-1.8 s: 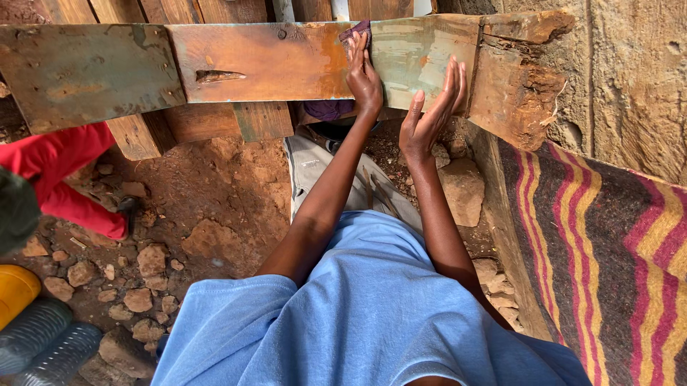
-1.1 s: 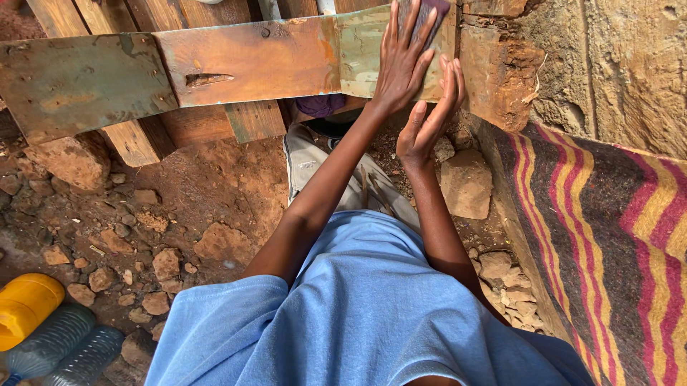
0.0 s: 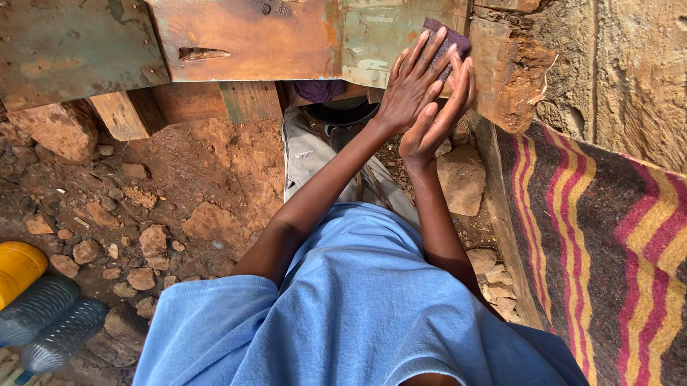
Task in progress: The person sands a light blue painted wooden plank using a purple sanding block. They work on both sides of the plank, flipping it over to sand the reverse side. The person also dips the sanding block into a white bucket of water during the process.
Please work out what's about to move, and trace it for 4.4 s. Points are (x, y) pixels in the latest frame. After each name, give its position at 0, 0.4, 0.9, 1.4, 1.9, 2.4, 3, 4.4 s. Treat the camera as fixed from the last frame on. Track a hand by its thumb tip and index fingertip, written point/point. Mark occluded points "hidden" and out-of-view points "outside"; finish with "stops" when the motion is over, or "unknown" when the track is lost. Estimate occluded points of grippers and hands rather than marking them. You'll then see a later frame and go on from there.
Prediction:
purple sanding pad: (444, 44) (353, 19) (347, 29) (423, 86) (413, 49) (362, 17) (355, 47) (246, 101)
left hand: (441, 82)/(449, 48) (358, 35)/(345, 7) (352, 49)/(346, 39) (420, 110)/(415, 94) (423, 65)/(417, 58) (367, 34)/(357, 21) (356, 83)/(351, 57) (230, 104)/(255, 82)
right hand: (434, 103)/(469, 64) (420, 105)/(451, 68) (413, 103)/(444, 70) (437, 106)/(465, 72) (430, 116)/(454, 84) (405, 121)/(426, 91) (310, 72)/(323, 41) (224, 126)/(239, 73)

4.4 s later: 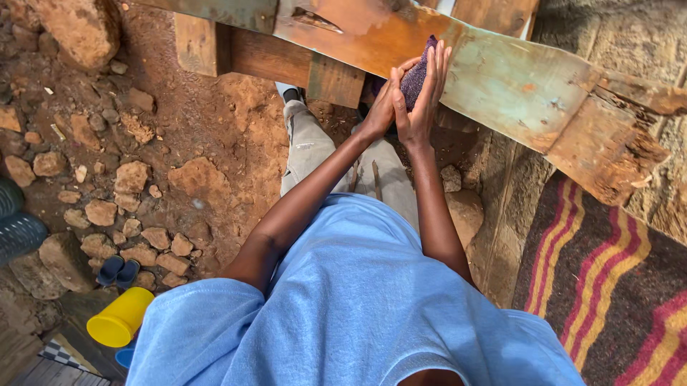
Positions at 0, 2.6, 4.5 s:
purple sanding pad: (416, 77) outside hidden
left hand: (394, 73)/(420, 64) outside unknown
right hand: (396, 90)/(437, 50) outside (211, 30)/(230, 16)

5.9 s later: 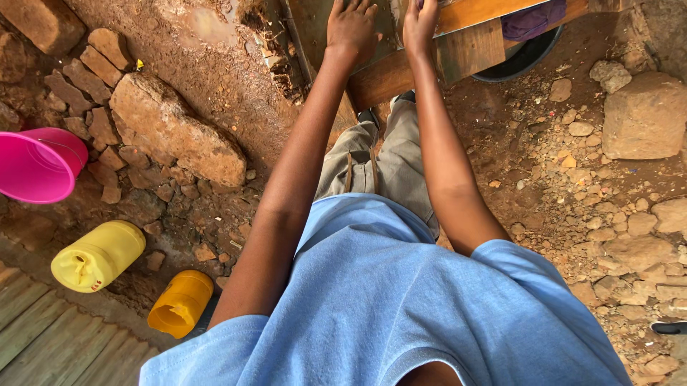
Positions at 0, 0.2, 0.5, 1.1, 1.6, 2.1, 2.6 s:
purple sanding pad: (416, 4) (393, 7) (400, 6) outside outside (295, 9) (314, 35)
left hand: (377, 36)/(371, 5) (380, 36)/(372, 7) (383, 34)/(371, 7) (387, 24)/outside (372, 33)/(353, 5) (328, 72)/(308, 37) (332, 72)/(313, 34)
right hand: outside (401, 6)/outside (407, 40)/(394, 6) outside (395, 17)/outside (323, 77)/(313, 52) (327, 76)/(330, 45)

